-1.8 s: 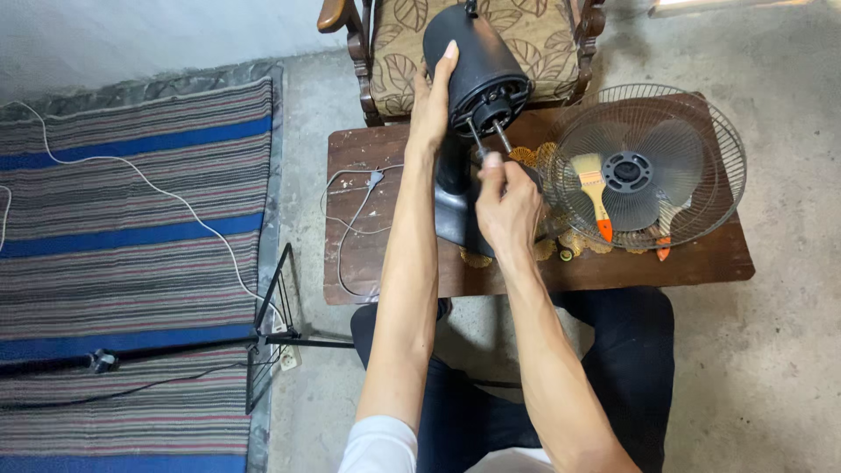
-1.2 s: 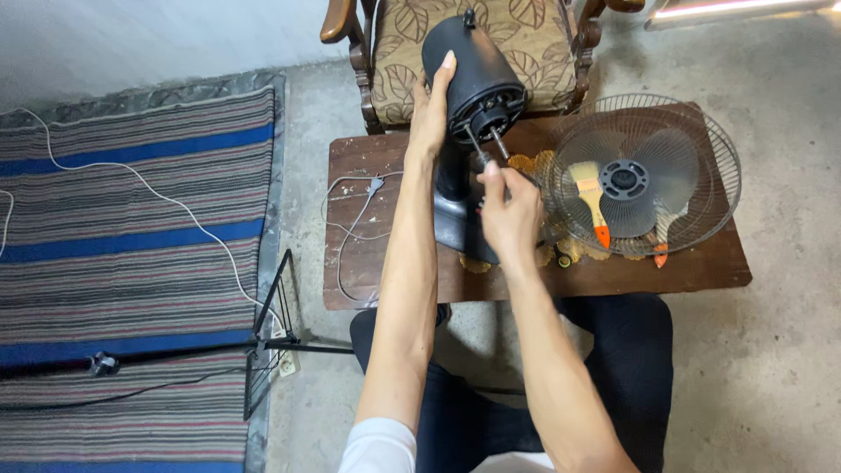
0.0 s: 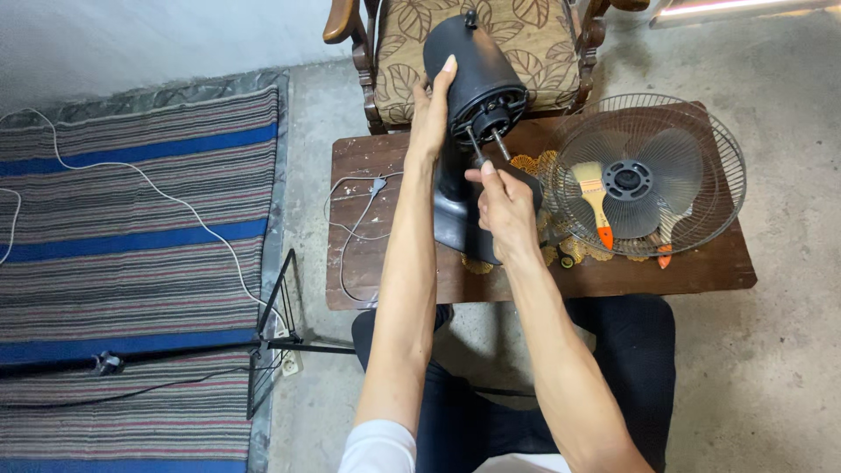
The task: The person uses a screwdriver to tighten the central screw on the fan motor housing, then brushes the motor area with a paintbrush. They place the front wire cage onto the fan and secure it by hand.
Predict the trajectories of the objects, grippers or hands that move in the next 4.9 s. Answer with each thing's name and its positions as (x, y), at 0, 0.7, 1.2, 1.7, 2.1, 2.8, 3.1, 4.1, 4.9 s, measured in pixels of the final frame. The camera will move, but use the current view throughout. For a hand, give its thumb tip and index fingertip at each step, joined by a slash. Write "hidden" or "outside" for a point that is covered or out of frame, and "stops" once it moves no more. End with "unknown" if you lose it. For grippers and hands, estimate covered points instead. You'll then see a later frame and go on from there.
black table fan body: (467, 120) (468, 133) (471, 135) (470, 135) (470, 136) (469, 135) stops
black-handled screwdriver: (485, 164) (521, 165) (515, 156) (514, 156) (514, 155) (519, 153) (514, 164) (515, 156) (506, 154)
left hand: (449, 68)/(428, 76) (484, 71)/(419, 38) (485, 71)/(419, 42) (485, 72)/(420, 46) (487, 70)/(421, 45) (486, 70)/(418, 43) (485, 69)/(421, 44) (481, 70)/(416, 46) (461, 57)/(414, 43)
right hand: (488, 167)/(468, 177) (514, 166)/(522, 167) (513, 161)/(521, 161) (519, 154)/(519, 164) (519, 157)/(517, 165) (517, 156)/(526, 147) (506, 166)/(519, 157) (522, 161)/(529, 151) (506, 163)/(517, 151)

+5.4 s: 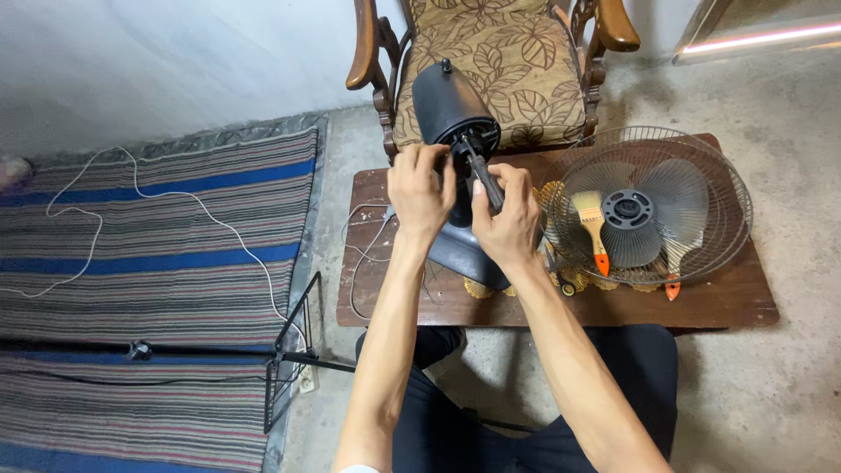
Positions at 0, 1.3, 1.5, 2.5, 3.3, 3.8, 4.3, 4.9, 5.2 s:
black table fan body: (456, 156) (454, 149) (455, 146) (462, 144) (464, 143) (460, 143) (464, 143) stops
left hand: (448, 160)/(442, 149) (455, 168)/(451, 148) (456, 171)/(450, 145) (449, 160)/(463, 145) (454, 158)/(463, 146) (458, 172)/(449, 147) (462, 162)/(454, 140) stops

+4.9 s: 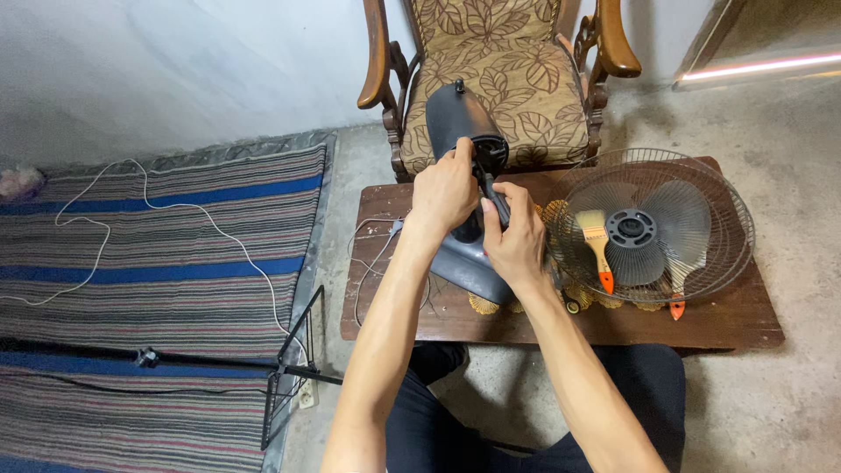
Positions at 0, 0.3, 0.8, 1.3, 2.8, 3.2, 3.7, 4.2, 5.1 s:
black-handled screwdriver: (490, 192) (491, 192) (490, 194) (491, 195) (494, 193) (495, 195) (498, 193) (496, 193) (547, 173)
right hand: (487, 203)/(499, 186) (491, 201)/(501, 186) (485, 203)/(498, 188) (487, 203)/(498, 190) (492, 201)/(506, 187) (496, 201)/(505, 189) (498, 201)/(509, 189) (495, 201)/(507, 187) (533, 169)/(532, 162)

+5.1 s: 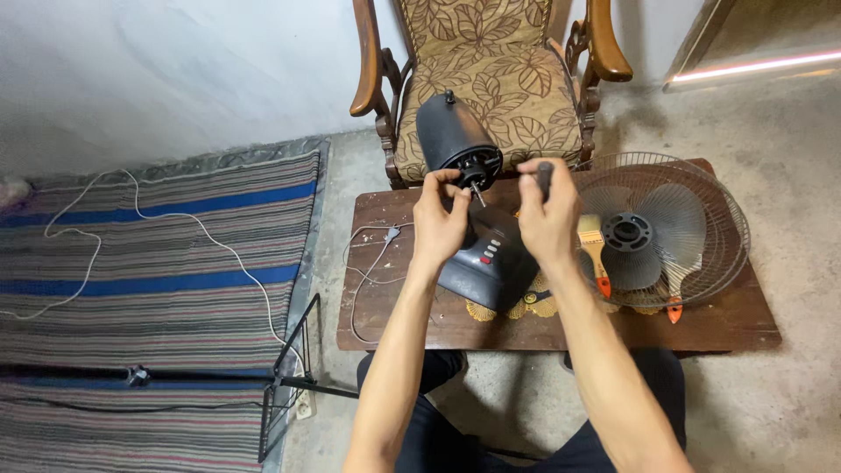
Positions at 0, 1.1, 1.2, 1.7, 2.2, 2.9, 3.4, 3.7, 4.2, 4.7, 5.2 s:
black table fan body: (465, 171) (469, 169) (469, 169) (462, 167) (465, 191) stops
black-handled screwdriver: (543, 181) (505, 176) (507, 173) (506, 173) (508, 180) (524, 245) (590, 277) (605, 283) (597, 284) (579, 290) (548, 283)
left hand: (465, 189)/(453, 173) (474, 188)/(466, 174) (476, 188)/(469, 174) (471, 186)/(467, 173) (470, 184)/(470, 177) (485, 237)/(492, 243) (502, 262)/(509, 261) (500, 255)/(510, 252) (513, 249)/(523, 248) (503, 249)/(513, 247) (508, 245)/(513, 254)
right hand: (528, 177)/(528, 170) (477, 171)/(480, 170) (479, 171)/(482, 170) (478, 170)/(480, 170) (479, 176)/(483, 173) (498, 247)/(504, 240) (570, 266)/(564, 266) (612, 280)/(603, 270) (592, 285)/(593, 273) (572, 294)/(578, 278) (538, 284)/(531, 245)

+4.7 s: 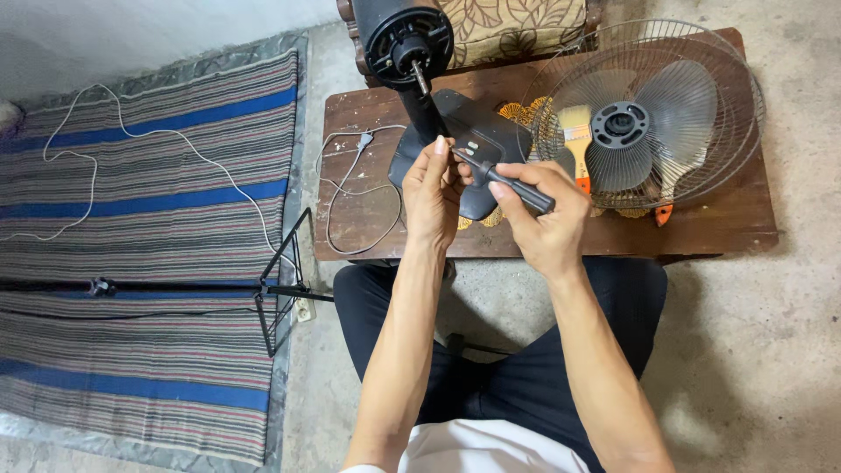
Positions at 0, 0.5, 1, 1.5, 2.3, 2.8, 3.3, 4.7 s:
black-handled screwdriver: (505, 183) (475, 178) (472, 131) (478, 106) (466, 89) (459, 77) (456, 71) (461, 78)
small metal screw: (449, 145) (450, 144) (451, 96) (463, 74) (452, 55) (446, 43) hidden hidden
left hand: (437, 144)/(451, 143) (444, 141)/(453, 151) (429, 111)/(402, 86) (412, 65)/(430, 28) (402, 68)/(422, 32) (404, 70)/(428, 28) (411, 68)/(425, 31) (417, 74)/(429, 42)
right hand: (497, 187)/(504, 170) (464, 180)/(457, 134) (466, 134)/(461, 92) (475, 107)/(471, 71) (461, 89)/(460, 53) (457, 79)/(455, 43) (454, 69)/(452, 33) (452, 76)/(478, 79)

